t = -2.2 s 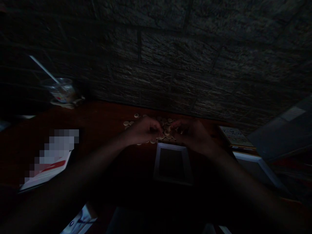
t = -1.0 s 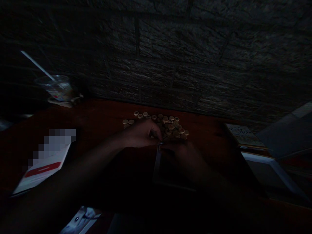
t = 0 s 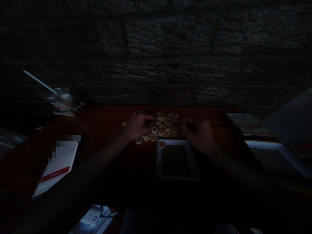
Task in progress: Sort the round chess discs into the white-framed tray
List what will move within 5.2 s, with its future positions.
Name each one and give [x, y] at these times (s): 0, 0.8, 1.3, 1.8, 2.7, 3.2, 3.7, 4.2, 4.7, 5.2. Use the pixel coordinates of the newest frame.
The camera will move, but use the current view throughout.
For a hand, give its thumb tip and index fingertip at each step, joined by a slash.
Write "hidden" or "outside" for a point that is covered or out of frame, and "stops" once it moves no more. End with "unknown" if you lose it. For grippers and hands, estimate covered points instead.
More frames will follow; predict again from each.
round wooden chess disc with black character: hidden [157, 115] [170, 124] [174, 126] [173, 127] [174, 128] [173, 129] [171, 125] [173, 127] [173, 128]
left hand: [155, 123]/[157, 123] [160, 115]/[160, 114] [171, 127]/[177, 117] [173, 130]/[176, 122] [172, 126]/[176, 122] [175, 137]/[178, 126] [175, 130]/[177, 125] [171, 125]/[171, 122] [172, 129]/[174, 124] [177, 130]/[178, 125]
right hand: [180, 123]/[176, 127] [179, 123]/[177, 129] [175, 126]/[171, 126] [174, 128]/[172, 131] [172, 131]/[171, 133] [171, 130]/[173, 136] [175, 125]/[173, 135] [171, 131]/[171, 124] [169, 133]/[175, 125] [173, 126]/[175, 127]

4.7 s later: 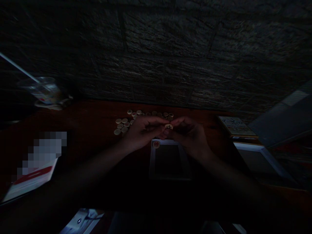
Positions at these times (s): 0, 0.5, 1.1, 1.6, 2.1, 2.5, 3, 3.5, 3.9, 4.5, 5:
right hand: [165, 133]/[171, 125] [169, 126]/[171, 127] [165, 133]/[168, 126] [169, 132]/[168, 121] [169, 129]/[168, 119] [173, 124]/[170, 118] [171, 125]/[171, 120] [171, 126]/[170, 122] [172, 124]/[170, 121] [167, 133]/[166, 122] [168, 130]/[168, 121]

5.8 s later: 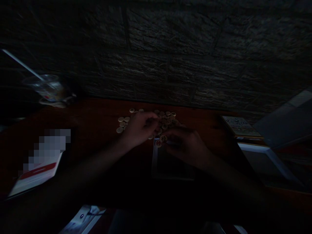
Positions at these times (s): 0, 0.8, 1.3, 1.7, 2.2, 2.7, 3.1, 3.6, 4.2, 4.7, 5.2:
round wooden chess disc with black character: [163, 138] [157, 142] stops
left hand: [157, 122]/[162, 123] [157, 124]/[162, 128] [151, 116]/[156, 117] [150, 117]/[153, 118] [158, 126]/[159, 127] [141, 111]/[145, 112] [134, 106]/[137, 107] [137, 110]/[142, 110] [141, 111]/[144, 112] [149, 116]/[154, 114] unknown
right hand: [165, 145]/[161, 139] [161, 146]/[157, 145] [170, 132]/[168, 134] [182, 122]/[177, 122] [182, 122]/[177, 122] [184, 119]/[180, 118] [183, 121]/[179, 119] [183, 121]/[179, 120] [174, 126]/[167, 130] [178, 122]/[173, 128] [178, 122]/[174, 127]

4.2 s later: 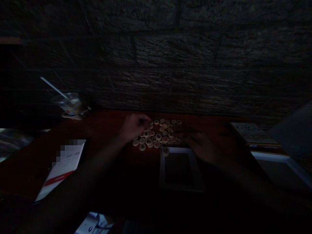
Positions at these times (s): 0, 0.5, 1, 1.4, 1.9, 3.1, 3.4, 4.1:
round wooden chess disc with red character: hidden hidden hidden hidden [161, 122] [178, 135] stops
left hand: [147, 121]/[151, 121] [155, 125]/[160, 123] unknown
right hand: [180, 134]/[174, 138] [184, 131]/[180, 136] [184, 130]/[180, 136] [185, 131]/[179, 134] [185, 130]/[180, 133] [177, 135]/[177, 140] [177, 136]/[174, 139] [176, 136]/[177, 137]

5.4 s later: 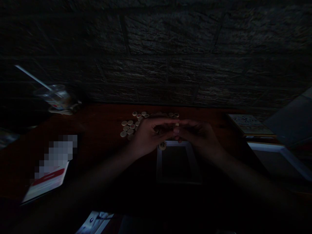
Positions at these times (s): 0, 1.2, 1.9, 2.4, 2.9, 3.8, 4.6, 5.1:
left hand: [178, 133]/[180, 121] [175, 128]/[176, 123] [174, 130]/[176, 120] [176, 131]/[177, 121] [177, 126]/[180, 120] [179, 132]/[177, 122] [176, 124]/[178, 123] [176, 127]/[181, 123]
right hand: [175, 130]/[172, 125] [175, 129]/[176, 123] [179, 124]/[175, 120] [177, 127]/[175, 122] [176, 131]/[174, 122] [177, 128]/[175, 124] [175, 131]/[174, 120] [175, 133]/[173, 123]

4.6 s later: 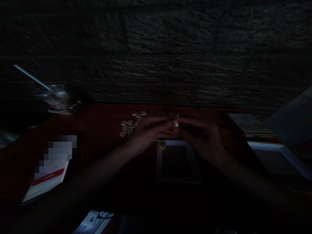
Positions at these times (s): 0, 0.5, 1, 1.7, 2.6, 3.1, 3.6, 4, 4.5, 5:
round wooden chess disc with red character: [175, 124] [175, 126] [175, 128] [170, 145] stops
left hand: [175, 124]/[178, 123] [176, 126]/[180, 123] [172, 121]/[173, 122] [166, 123]/[168, 126] [166, 125]/[168, 129] [141, 109]/[144, 109] [136, 108]/[139, 105] [133, 110]/[137, 108] [149, 119]/[150, 118] [154, 126]/[158, 126]
right hand: [175, 131]/[174, 119] [175, 133]/[173, 122] [175, 134]/[174, 126] [173, 148]/[169, 147] [174, 146]/[172, 148] [188, 122]/[183, 124] [187, 122]/[183, 125] [186, 122]/[183, 127] [180, 129]/[173, 127] [177, 129]/[172, 130]

